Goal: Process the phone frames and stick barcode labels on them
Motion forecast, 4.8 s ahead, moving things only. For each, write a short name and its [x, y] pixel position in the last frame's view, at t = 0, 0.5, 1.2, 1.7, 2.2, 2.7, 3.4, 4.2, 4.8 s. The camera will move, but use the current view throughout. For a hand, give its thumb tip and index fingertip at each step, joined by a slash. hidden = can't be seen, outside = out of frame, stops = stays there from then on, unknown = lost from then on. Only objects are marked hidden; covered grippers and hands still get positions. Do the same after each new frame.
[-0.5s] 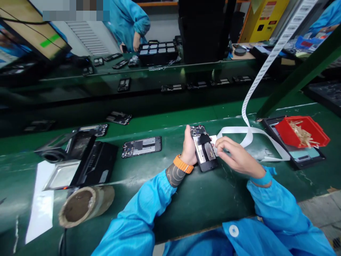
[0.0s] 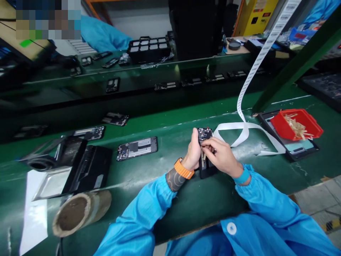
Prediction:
black phone frame with exposed circuit board: [206, 152] [214, 152] [241, 121] [215, 148] [210, 145] [182, 139] [185, 141] [197, 136] [213, 144]
long white barcode label strip: [249, 80] [249, 80] [267, 47] [247, 72] [249, 89] stops
small white barcode label: hidden hidden hidden hidden hidden [197, 156] [188, 166] hidden hidden
left hand: [195, 126]/[210, 135] [198, 127]/[211, 136] [232, 97]/[245, 113] [196, 113]/[228, 127] [196, 119]/[210, 125] [177, 123]/[192, 127] [184, 121]/[198, 122] [179, 117]/[194, 122] [210, 148]/[212, 130]
right hand: [204, 147]/[200, 147] [209, 149]/[210, 153] [303, 112]/[300, 112] [233, 131]/[229, 128] [248, 124]/[250, 124] [198, 155]/[201, 157] [188, 164]/[192, 166] [207, 142]/[208, 132] [214, 137]/[223, 144]

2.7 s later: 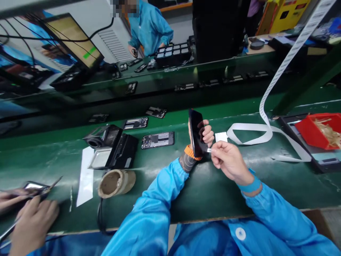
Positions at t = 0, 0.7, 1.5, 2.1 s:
black phone frame with exposed circuit board: [197, 134] [200, 136] [211, 132] [223, 141]
small white barcode label: [209, 150] [201, 158] hidden hidden
left hand: [193, 120]/[206, 124] [199, 119]/[212, 121] [195, 115]/[209, 120] [222, 145]/[225, 128]
right hand: [210, 149]/[213, 152] [200, 156]/[204, 159] [220, 139]/[222, 131] [227, 136]/[236, 143]

